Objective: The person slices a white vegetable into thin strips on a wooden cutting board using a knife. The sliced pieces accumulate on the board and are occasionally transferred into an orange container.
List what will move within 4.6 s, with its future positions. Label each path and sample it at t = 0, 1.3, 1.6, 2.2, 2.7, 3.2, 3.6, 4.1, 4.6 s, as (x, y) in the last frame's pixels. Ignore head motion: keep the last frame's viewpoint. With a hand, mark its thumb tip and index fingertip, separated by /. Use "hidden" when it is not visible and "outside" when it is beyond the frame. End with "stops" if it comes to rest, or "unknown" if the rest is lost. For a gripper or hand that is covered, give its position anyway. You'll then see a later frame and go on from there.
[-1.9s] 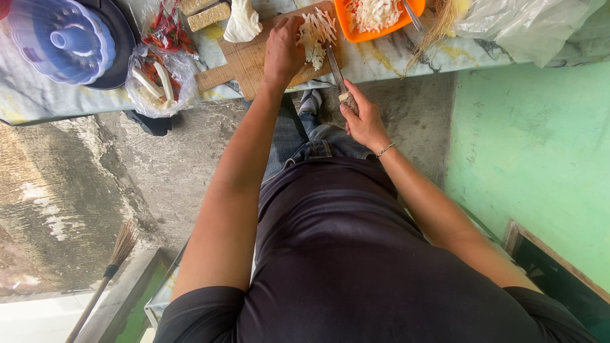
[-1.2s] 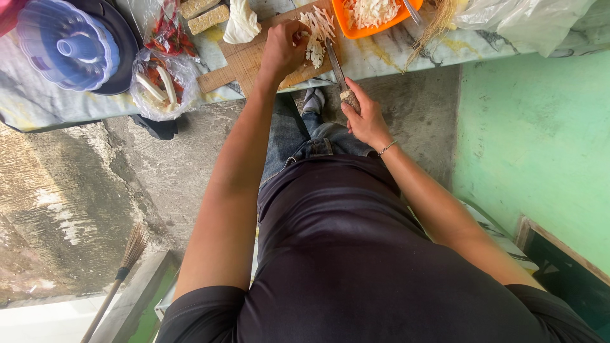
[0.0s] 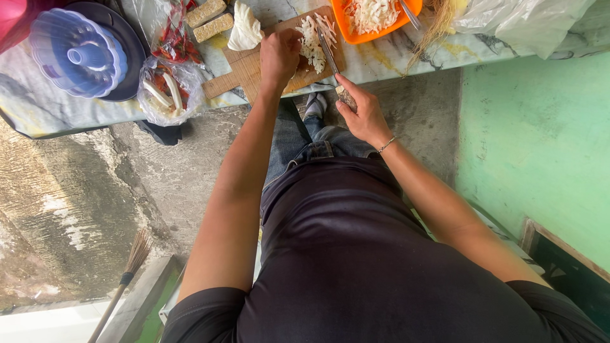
knife with wooden handle: (335, 72) (299, 78) (298, 76) (298, 75) (312, 83) (307, 67) (301, 66) (302, 67) (306, 74)
small white cabbage wedge: hidden (288, 67) (289, 68) (288, 67) (289, 67) (289, 66) (289, 78) (278, 83) (294, 64)
left hand: (297, 40)/(300, 33) (289, 81)/(285, 64) (287, 80)/(286, 65) (285, 81)/(286, 69) (286, 79)/(286, 64) (284, 79)/(284, 62) (286, 92)/(286, 73) (278, 97)/(272, 79) (290, 78)/(289, 59)
right hand: (336, 103)/(337, 73) (309, 110)/(303, 77) (306, 107)/(300, 74) (311, 107)/(304, 74) (326, 115)/(320, 84) (313, 98)/(310, 65) (317, 95)/(306, 64) (309, 98)/(307, 66) (313, 107)/(312, 74)

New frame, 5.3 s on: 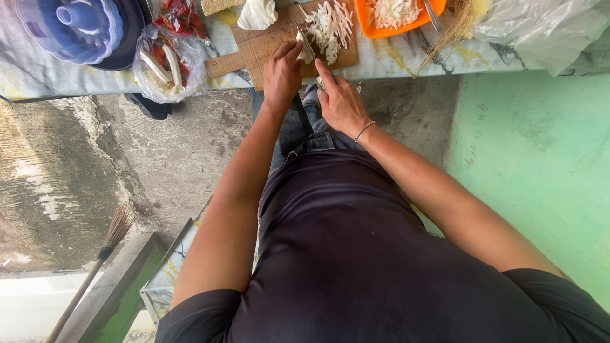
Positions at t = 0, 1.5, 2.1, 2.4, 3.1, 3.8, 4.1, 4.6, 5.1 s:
knife with wooden handle: (314, 58) (322, 48) (330, 45) (332, 42) (341, 59) (277, 59) (239, 68) (230, 64) (272, 53)
small white cabbage wedge: (304, 49) (294, 49) (294, 55) (284, 37) stops
left hand: (300, 62)/(301, 42) (295, 62)/(290, 43) (304, 57)/(292, 34) (326, 49)/(325, 34) (300, 53)/(300, 49) (230, 88)/(231, 86) (182, 81)/(176, 80) (152, 65)/(142, 46) (246, 65)/(242, 43)
right hand: (321, 92)/(320, 58) (327, 83)/(327, 50) (334, 77)/(340, 41) (337, 75)/(347, 34) (344, 91)/(357, 49) (293, 94)/(292, 43) (259, 105)/(257, 55) (241, 101)/(250, 51) (276, 92)/(297, 48)

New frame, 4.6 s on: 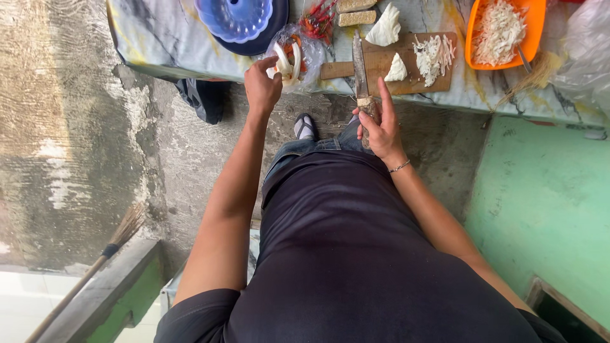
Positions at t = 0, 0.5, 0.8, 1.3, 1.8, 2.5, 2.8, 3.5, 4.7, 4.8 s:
knife with wooden handle: (361, 84) (400, 82) (413, 85) (433, 71) (407, 71) (338, 81) (335, 81) (335, 78) (329, 74) (331, 73)
left hand: (277, 72)/(276, 55) (365, 88)/(364, 72) (403, 69)/(400, 61) (437, 84)/(431, 73) (407, 72)/(399, 73) (299, 59)/(299, 56) (281, 55)/(284, 53) (279, 62)/(270, 70) (303, 51)/(301, 59) (303, 52)/(300, 59)
right hand: (361, 115)/(381, 78) (390, 114)/(424, 83) (406, 116)/(446, 83) (433, 102)/(474, 66) (416, 102)/(452, 62) (348, 109)/(367, 67) (345, 110)/(364, 67) (343, 105)/(365, 58) (339, 101)/(360, 56) (340, 101)/(362, 55)

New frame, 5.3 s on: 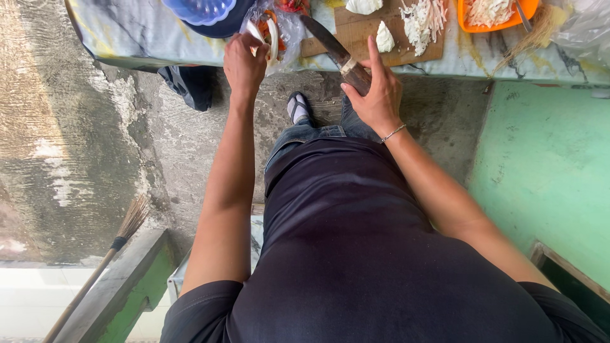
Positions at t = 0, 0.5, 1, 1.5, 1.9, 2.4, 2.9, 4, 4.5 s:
knife with wooden handle: (340, 55) (391, 68) (382, 78) (379, 64) (377, 64) (383, 62) (383, 61) (378, 65) (378, 64)
small white cabbage wedge: (384, 38) (384, 38) (375, 48) stops
left hand: (265, 45)/(258, 48) (322, 72)/(320, 49) (361, 66)/(360, 50) (364, 66)/(367, 56) stops
right hand: (344, 86)/(374, 36) (392, 97)/(401, 71) (384, 107)/(389, 80) (378, 96)/(386, 67) (375, 97)/(382, 68) (377, 94)/(386, 64) (378, 93)/(388, 63) (375, 95)/(383, 67) (375, 93)/(382, 64)

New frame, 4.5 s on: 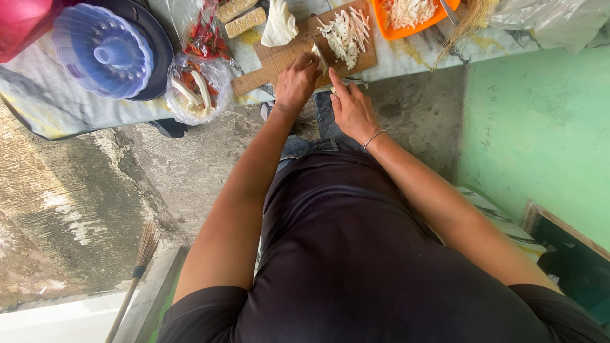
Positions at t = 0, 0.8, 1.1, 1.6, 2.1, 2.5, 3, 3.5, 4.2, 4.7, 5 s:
knife with wooden handle: (328, 67) (326, 57) (337, 76) (341, 56) (339, 69) (330, 70) (325, 66) (327, 68) (329, 68) (329, 66) (337, 70)
right hand: (333, 97)/(332, 66) (330, 85)/(329, 56) (346, 107)/(344, 79) (344, 86)/(345, 56) (345, 98)/(345, 70) (336, 100)/(335, 71) (331, 95)/(330, 65) (330, 100)/(330, 69) (334, 102)/(332, 72) (337, 96)/(335, 68) (342, 101)/(342, 72)

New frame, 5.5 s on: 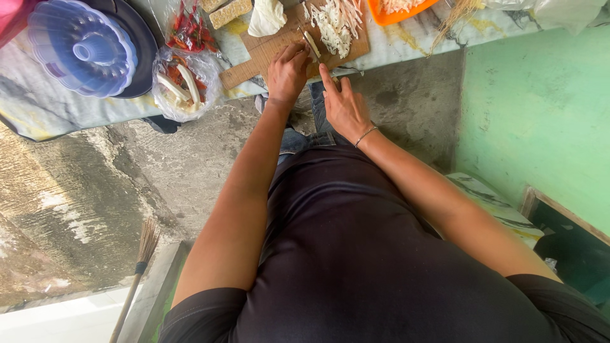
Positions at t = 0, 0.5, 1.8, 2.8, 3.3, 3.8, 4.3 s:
knife with wooden handle: (318, 61) (320, 61) (334, 55) (319, 48) (333, 59) (322, 59) (316, 50)
right hand: (326, 94)/(323, 62) (327, 93)/(325, 62) (337, 86)/(338, 56) (325, 81)/(322, 50) (337, 91)/(338, 60) (329, 92)/(327, 60) (324, 81)/(320, 50)

